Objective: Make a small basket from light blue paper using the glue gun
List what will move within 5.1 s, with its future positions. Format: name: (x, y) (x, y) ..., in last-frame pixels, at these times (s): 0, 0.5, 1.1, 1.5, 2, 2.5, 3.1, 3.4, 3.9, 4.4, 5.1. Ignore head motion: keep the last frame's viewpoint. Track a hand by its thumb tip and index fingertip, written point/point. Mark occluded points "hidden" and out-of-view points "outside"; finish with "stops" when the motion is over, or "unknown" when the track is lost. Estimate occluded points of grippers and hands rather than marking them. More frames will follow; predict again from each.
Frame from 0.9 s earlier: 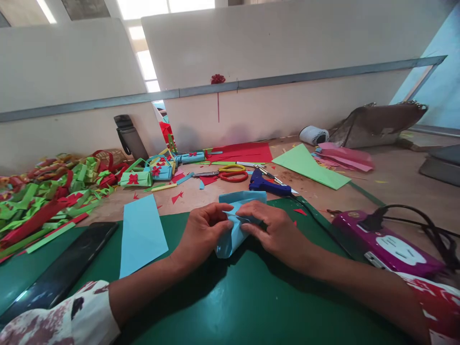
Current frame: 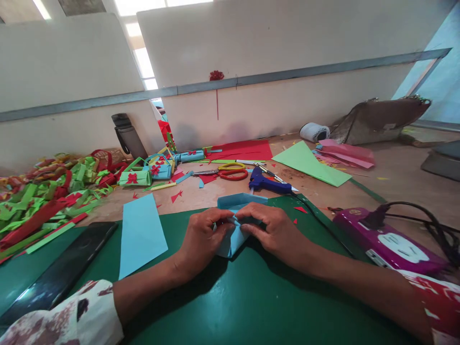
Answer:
folded light blue paper: (236, 221) (237, 222) (236, 221) (238, 216) (240, 216) (242, 210) (242, 200) (236, 198) (231, 209) (238, 214) (216, 210)
left hand: (231, 223)/(237, 217) (232, 223)/(237, 216) (232, 220)/(235, 224) (238, 215)/(241, 220) (244, 220)/(252, 224) (245, 224)/(248, 222) (239, 220)/(244, 231) (230, 210)/(235, 218) (226, 209)/(226, 203) (235, 216)/(236, 222) (222, 201)/(220, 206)
right hand: (243, 226)/(234, 222) (241, 222)/(239, 228) (243, 223)/(237, 229) (248, 217)/(240, 217) (250, 221)/(247, 224) (255, 214)/(257, 224) (256, 222)/(248, 228) (257, 207)/(254, 214) (254, 208)/(254, 214) (255, 210)/(253, 218) (262, 189)/(264, 179)

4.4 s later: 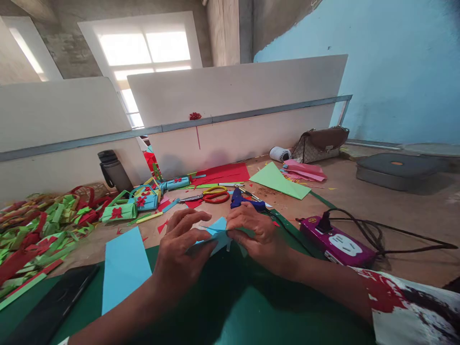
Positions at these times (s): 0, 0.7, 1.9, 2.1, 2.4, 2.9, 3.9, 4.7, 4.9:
folded light blue paper: (214, 235) (197, 234) (168, 220) (169, 220) (171, 220) (170, 221) (176, 218) (205, 236) (201, 235)
dark blue glue gun: (241, 199) (236, 201) (234, 207) (231, 211) (230, 213) (230, 216) (232, 205) stops
left hand: (212, 237)/(212, 242) (201, 225)/(200, 230) (186, 219)/(188, 228) (188, 221)/(189, 230) (190, 224)/(191, 232) (191, 224)/(190, 233) (189, 219)/(192, 227) (211, 235)/(209, 245) (211, 234)/(209, 229)
right hand: (227, 230)/(226, 236) (240, 209)/(241, 200) (236, 225)/(235, 229) (236, 230)/(234, 231) (237, 232)/(235, 234) (237, 234)/(234, 232) (251, 215)/(233, 196) (216, 234)/(215, 239) (214, 234)/(215, 241)

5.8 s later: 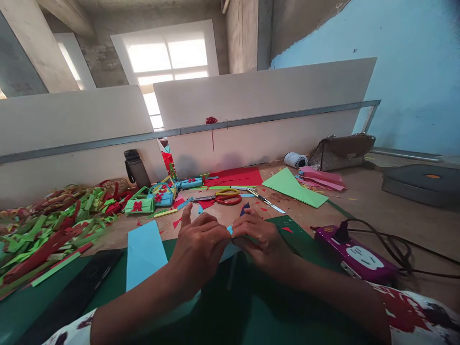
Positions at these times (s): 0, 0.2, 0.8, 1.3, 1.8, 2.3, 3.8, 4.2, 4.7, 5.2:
folded light blue paper: (224, 240) (225, 240) (226, 239) (224, 235) (218, 238) (213, 236) (204, 245) (201, 244) (199, 250) (198, 253)
left hand: (228, 235)/(230, 246) (227, 236)/(227, 247) (226, 235)/(229, 248) (222, 235)/(227, 249) (202, 216)/(206, 202) (212, 255)/(203, 246) (214, 244)/(216, 244) (210, 238)/(205, 237) (214, 239)/(212, 236) (215, 244)/(213, 240)
right hand: (234, 236)/(234, 243) (234, 238)/(235, 246) (231, 239)/(228, 231) (233, 237)/(236, 245) (240, 218)/(240, 223) (236, 221)/(237, 223) (223, 239)/(213, 206) (224, 241)/(215, 233) (221, 240)/(223, 248) (221, 242)/(218, 242)

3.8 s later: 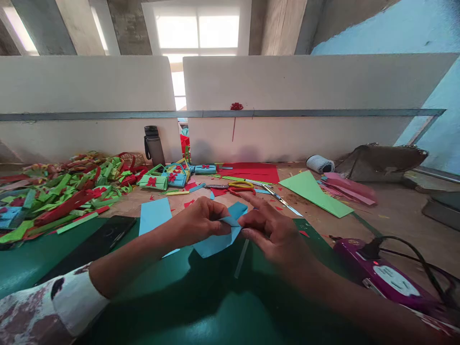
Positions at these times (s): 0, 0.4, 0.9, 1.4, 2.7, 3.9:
folded light blue paper: (221, 231) (219, 230) (216, 235) (214, 238) (214, 240) (236, 241)
left hand: (232, 232)/(233, 232) (230, 226)/(223, 223) (235, 227)/(230, 224) (235, 232)/(230, 228) (242, 240)/(244, 220) (230, 223)/(234, 222)
right hand: (242, 229)/(236, 194) (243, 232)/(235, 222) (240, 230)/(241, 238) (239, 231)/(236, 231) (243, 233)/(229, 219) (243, 226)/(242, 233)

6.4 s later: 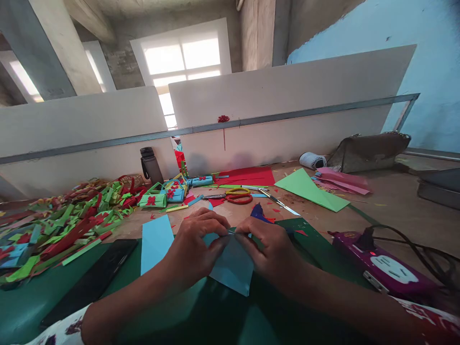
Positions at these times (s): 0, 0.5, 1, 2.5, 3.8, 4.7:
folded light blue paper: (233, 262) (231, 269) (233, 271) (229, 270) (231, 272) (230, 268)
left hand: (225, 236)/(230, 244) (232, 237)/(234, 249) (239, 247)/(235, 262) (227, 235)/(227, 242) (230, 239)/(233, 233) (231, 240)/(234, 245)
right hand: (238, 235)/(238, 243) (237, 237)/(239, 251) (243, 246)/(254, 260) (238, 244)/(242, 252) (237, 239)/(240, 251) (238, 239)/(242, 253)

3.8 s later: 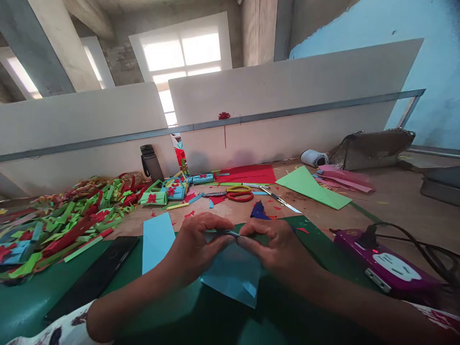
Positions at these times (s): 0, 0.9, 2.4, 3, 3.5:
folded light blue paper: (233, 269) (232, 265) (236, 260) (210, 224) (215, 236)
left hand: (232, 237)/(234, 231) (233, 237)/(236, 243) (231, 238)/(230, 242) (211, 210)/(210, 219) (215, 215)/(214, 222)
right hand: (239, 237)/(241, 249) (240, 237)/(244, 250) (242, 237)/(244, 247) (264, 210)/(264, 209) (268, 220)/(262, 207)

